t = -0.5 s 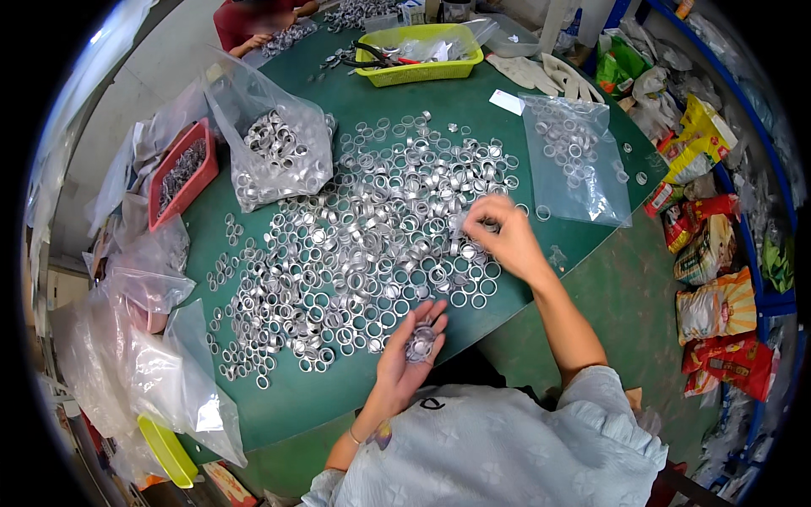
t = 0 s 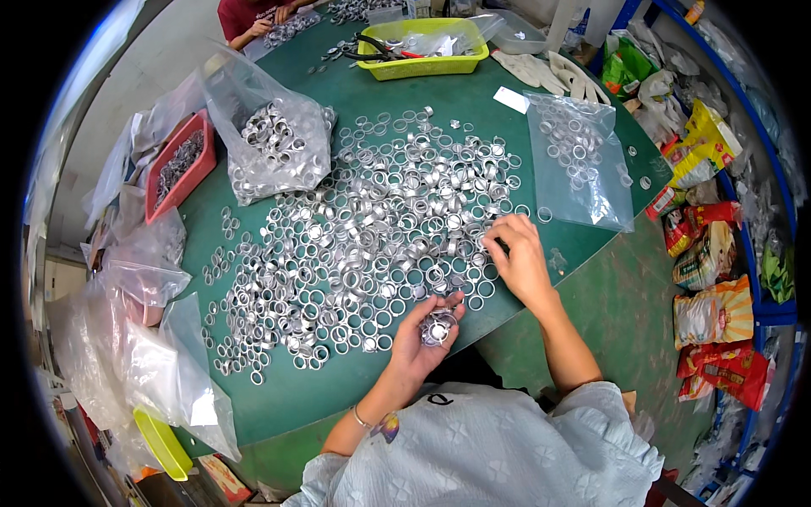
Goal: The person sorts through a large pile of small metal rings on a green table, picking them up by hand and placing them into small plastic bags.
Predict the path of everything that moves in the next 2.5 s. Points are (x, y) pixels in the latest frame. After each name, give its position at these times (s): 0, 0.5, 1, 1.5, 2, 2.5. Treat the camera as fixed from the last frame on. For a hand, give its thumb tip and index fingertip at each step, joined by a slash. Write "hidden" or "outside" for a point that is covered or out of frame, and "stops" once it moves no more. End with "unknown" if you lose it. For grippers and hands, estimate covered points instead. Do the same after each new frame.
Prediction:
handful of small metal pieces: (436, 327) (436, 318) (431, 314) (431, 314) (430, 319) (413, 308)
left hand: (425, 297)/(443, 292) (428, 298)/(438, 280) (414, 286)/(434, 276) (414, 281)/(438, 278) (422, 295)/(430, 290) (389, 278)/(412, 269)
right hand: (486, 244)/(491, 240) (466, 267)/(470, 252) (452, 244)/(450, 236) (442, 293)/(434, 286) (401, 217)/(405, 206) (409, 238)/(404, 230)

